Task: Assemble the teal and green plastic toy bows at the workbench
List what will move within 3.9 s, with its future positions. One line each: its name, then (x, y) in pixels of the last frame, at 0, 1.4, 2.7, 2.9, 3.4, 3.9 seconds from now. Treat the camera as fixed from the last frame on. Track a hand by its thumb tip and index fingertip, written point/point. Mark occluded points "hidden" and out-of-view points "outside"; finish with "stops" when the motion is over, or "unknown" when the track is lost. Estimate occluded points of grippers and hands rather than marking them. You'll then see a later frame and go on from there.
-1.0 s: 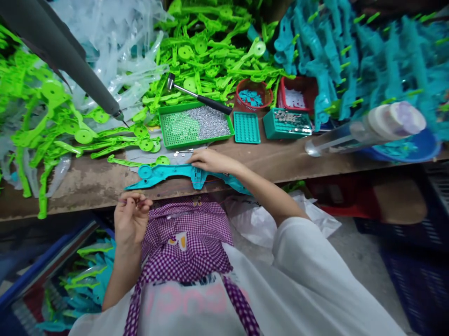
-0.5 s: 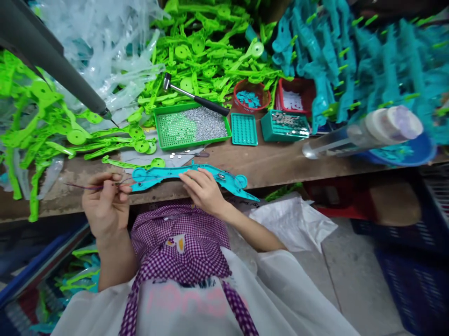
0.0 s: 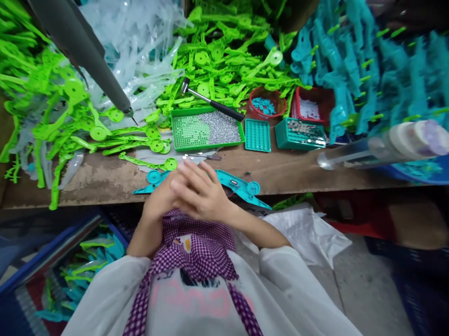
right hand: (181, 205)/(171, 180) (217, 179)/(219, 188) (208, 185)/(212, 188) (211, 183)/(212, 188) (205, 180)/(208, 185) (197, 181)/(198, 184)

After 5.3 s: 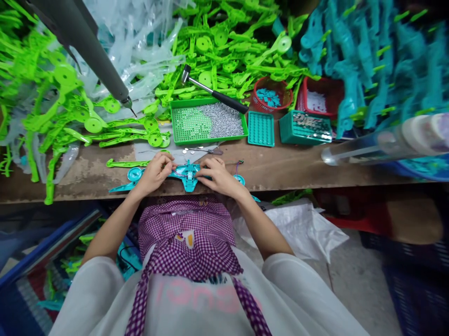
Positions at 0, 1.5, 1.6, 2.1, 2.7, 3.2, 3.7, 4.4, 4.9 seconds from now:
teal plastic bow body: (188, 175) (188, 174) (188, 174) (189, 174) (198, 170) (200, 169) (200, 159) (196, 157) (194, 159)
thin red and black wire: hidden hidden hidden hidden (151, 166) (135, 168) (129, 165) (122, 161) (108, 157)
left hand: (172, 163)/(170, 168) (173, 166)/(171, 171) (173, 166)/(171, 171) (149, 163)/(149, 164) (137, 167)/(137, 169) (123, 163)/(125, 165) unknown
right hand: (197, 178)/(194, 179) (201, 178)/(192, 178) (202, 178)/(191, 178) (200, 177)/(199, 172) (218, 158)/(211, 153) (248, 167)/(246, 159) (237, 155)/(235, 154) (214, 153)/(216, 152) (214, 156)/(213, 155)

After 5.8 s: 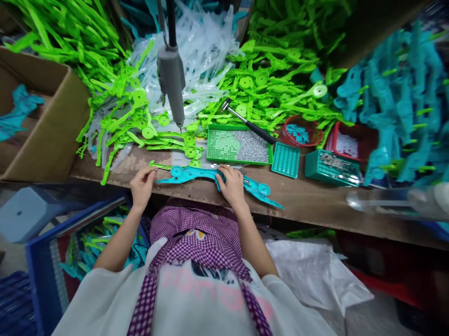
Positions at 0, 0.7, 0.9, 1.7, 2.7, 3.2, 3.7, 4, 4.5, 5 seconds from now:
teal plastic bow body: (217, 176) (224, 178) (224, 180) (226, 182) stops
thin red and black wire: hidden (162, 140) (162, 148) (162, 181) hidden hidden hidden hidden hidden hidden
left hand: (154, 171)/(154, 168) (157, 143)/(160, 137) (152, 162)/(157, 161) (158, 179)/(160, 176) (142, 141)/(128, 138) (158, 167)/(158, 162) (157, 165)/(160, 158) (156, 165)/(160, 159) (158, 166)/(164, 163) (164, 180)/(161, 171)
right hand: (217, 175)/(216, 168) (223, 176)/(221, 172) (222, 176)/(221, 172) (166, 180)/(166, 183) (184, 175)/(183, 174) (164, 176)/(166, 175) (184, 171)/(187, 175) (210, 159)/(211, 163) (188, 166)/(183, 158) (183, 175)/(183, 175)

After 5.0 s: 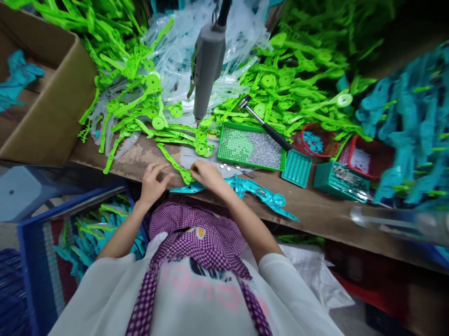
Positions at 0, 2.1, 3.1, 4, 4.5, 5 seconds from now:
green plastic bow limb: hidden hidden (318, 138) (310, 184) (307, 181) (309, 188)
left hand: (172, 174)/(169, 165) (156, 266)/(164, 262) (252, 135)/(246, 126) (257, 202)/(265, 199) (255, 196)/(262, 198) (256, 196)/(263, 198)
right hand: (191, 171)/(190, 171) (287, 102)/(287, 105) (348, 145)/(330, 146) (302, 188)/(303, 185) (288, 196)/(288, 183) (282, 194)/(280, 185)

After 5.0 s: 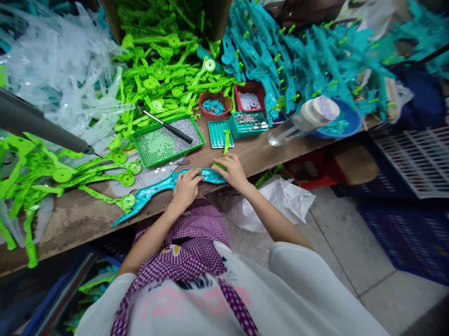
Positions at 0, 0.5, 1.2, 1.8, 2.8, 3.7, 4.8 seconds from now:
left hand: (197, 181)/(205, 179) (197, 181)/(205, 179) (197, 181)/(204, 178) (202, 180)/(204, 178) (200, 177)/(203, 177) (198, 175)/(199, 175) (111, 185)/(111, 187)
right hand: (212, 167)/(210, 160) (219, 171)/(211, 161) (219, 174)/(208, 164) (242, 128)/(234, 115) (240, 173)/(237, 174) (229, 193)/(228, 193) (194, 179)/(190, 171)

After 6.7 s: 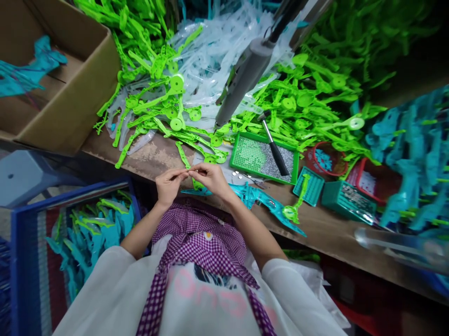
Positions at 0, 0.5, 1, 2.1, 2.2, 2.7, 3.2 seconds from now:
thin red and black wire: (187, 171) hidden hidden hidden hidden (181, 149) hidden
left hand: (188, 173)/(187, 171) (191, 172)/(192, 166) (193, 175)/(194, 169) (193, 175)/(195, 169) (191, 174)/(194, 170) (180, 154)/(182, 150) (183, 155)/(180, 149)
right hand: (188, 172)/(186, 173) (186, 152)/(185, 153) (185, 153)/(185, 154) (190, 156)/(190, 157) (189, 158)/(189, 160) stops

